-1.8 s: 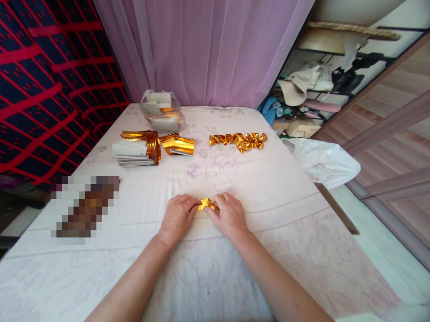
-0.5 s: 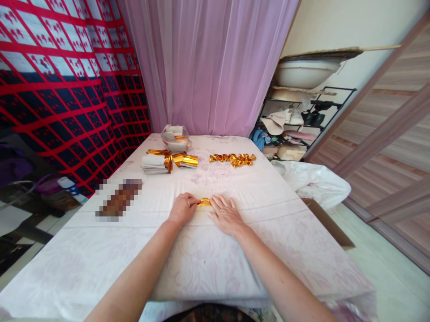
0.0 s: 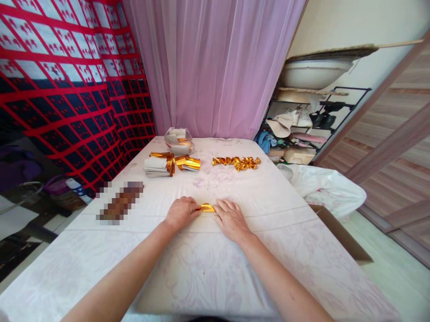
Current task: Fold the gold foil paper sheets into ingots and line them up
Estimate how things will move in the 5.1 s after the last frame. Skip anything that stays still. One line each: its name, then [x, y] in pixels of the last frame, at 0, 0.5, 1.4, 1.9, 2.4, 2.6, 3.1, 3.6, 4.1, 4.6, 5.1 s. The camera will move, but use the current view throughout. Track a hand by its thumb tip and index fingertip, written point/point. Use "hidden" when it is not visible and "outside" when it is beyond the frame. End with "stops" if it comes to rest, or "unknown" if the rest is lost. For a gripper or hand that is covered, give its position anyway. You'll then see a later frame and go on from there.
gold foil paper ingot: [208, 207] [206, 203] [206, 184] [207, 186] [207, 185] [207, 185] [206, 186] [208, 186] [208, 183] [214, 177] [233, 167]
left hand: [199, 212]/[203, 210] [199, 201]/[199, 205] [198, 186]/[200, 185] [199, 187]/[200, 189] [200, 188]/[201, 192] [201, 189]/[201, 192] [199, 188]/[201, 191] [200, 189]/[202, 192] [201, 187]/[202, 188] [200, 183]/[200, 183] [198, 184]/[200, 184]
right hand: [214, 216]/[211, 207] [215, 204]/[212, 209] [212, 188]/[209, 189] [214, 187]/[212, 194] [214, 186]/[213, 195] [214, 186]/[214, 195] [213, 187]/[213, 195] [213, 187]/[214, 195] [214, 186]/[215, 194] [221, 181]/[221, 189] [235, 172]/[235, 176]

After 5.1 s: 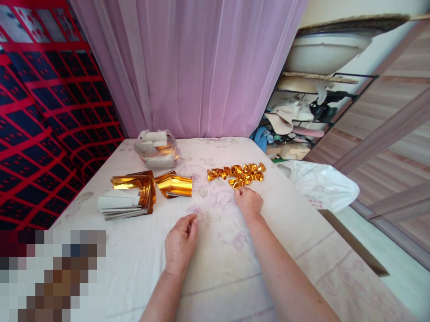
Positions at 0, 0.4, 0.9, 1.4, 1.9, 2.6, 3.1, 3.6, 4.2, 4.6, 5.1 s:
gold foil sheet with white back: [181, 185] [181, 185] [181, 185] [181, 185] [183, 188] [207, 232] [207, 226] [206, 231] [206, 253] [205, 246] [205, 250]
left hand: [193, 221]/[196, 217] [193, 220]/[196, 217] [184, 216]/[189, 215] [184, 216]/[189, 214] [180, 215]/[186, 213] [172, 214]/[174, 207] [203, 228]/[208, 222] [202, 230]/[207, 224] [201, 259]/[198, 248] [198, 246]/[194, 237] [198, 244]/[196, 239]
right hand: [239, 189]/[238, 194] [237, 189]/[237, 194] [201, 200]/[198, 194] [192, 198]/[190, 202] [195, 198]/[193, 200] [219, 211]/[217, 214] [222, 216]/[217, 207] [225, 246]/[211, 241] [219, 248]/[222, 258] [215, 237]/[214, 234] [217, 237]/[215, 236]

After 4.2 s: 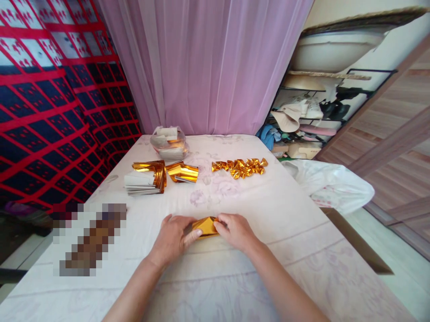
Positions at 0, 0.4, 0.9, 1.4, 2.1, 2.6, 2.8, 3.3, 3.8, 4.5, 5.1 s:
left hand: [200, 228]/[200, 221] [199, 221]/[197, 215] [200, 220]/[198, 215] [197, 214]/[196, 216] [197, 211]/[196, 214] [197, 211]/[196, 214] [197, 211]/[196, 214] [195, 211]/[195, 213] [195, 213]/[195, 216] [195, 214]/[194, 216] [194, 215]/[202, 215]
right hand: [217, 223]/[218, 231] [214, 216]/[213, 214] [216, 216]/[214, 215] [216, 212]/[214, 214] [217, 209]/[215, 214] [218, 209]/[216, 214] stops

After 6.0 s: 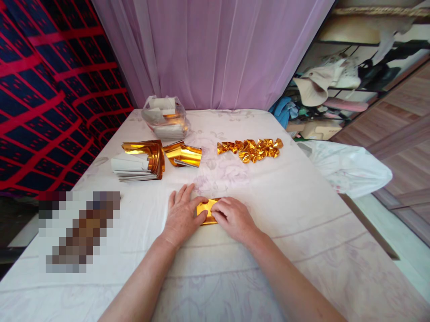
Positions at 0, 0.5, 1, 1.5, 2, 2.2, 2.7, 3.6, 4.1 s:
left hand: [203, 212]/[206, 202] [207, 217]/[206, 202] [206, 218]/[205, 203] [209, 220]/[206, 202] [213, 220]/[206, 202] [211, 220]/[206, 201] [195, 222]/[199, 202] [204, 234]/[210, 229] [201, 231]/[205, 232]
right hand: [215, 210]/[213, 214] [215, 218]/[218, 218] [230, 217]/[229, 218] [219, 242]/[213, 218] [221, 246]/[215, 221] [220, 246]/[215, 221] [221, 243]/[216, 221] [223, 239]/[217, 225] [232, 230]/[226, 226]

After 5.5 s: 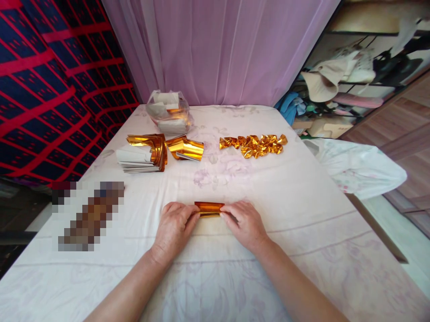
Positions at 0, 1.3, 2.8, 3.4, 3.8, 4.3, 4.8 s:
left hand: [197, 214]/[199, 213] [214, 234]/[215, 217] [215, 234]/[216, 215] [215, 233]/[215, 215] [211, 234]/[212, 215] [191, 227]/[197, 217] [197, 212]/[199, 208]

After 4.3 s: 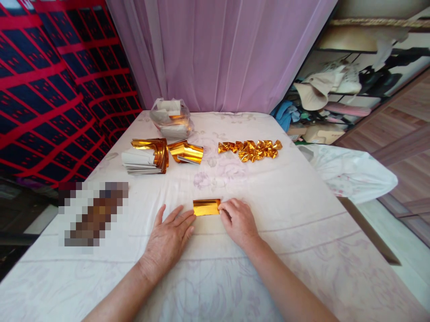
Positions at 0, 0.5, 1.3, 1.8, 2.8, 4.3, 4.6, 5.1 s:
gold foil sheet with white back: [206, 207] [208, 206] [208, 210] [207, 214] [212, 222] [210, 209] stops
left hand: [191, 226]/[197, 217] [197, 212]/[199, 208] [197, 214]/[200, 208] [192, 213]/[198, 204] [201, 221]/[205, 212] [212, 231]/[218, 219] [221, 243]/[222, 222] [220, 242]/[222, 221]

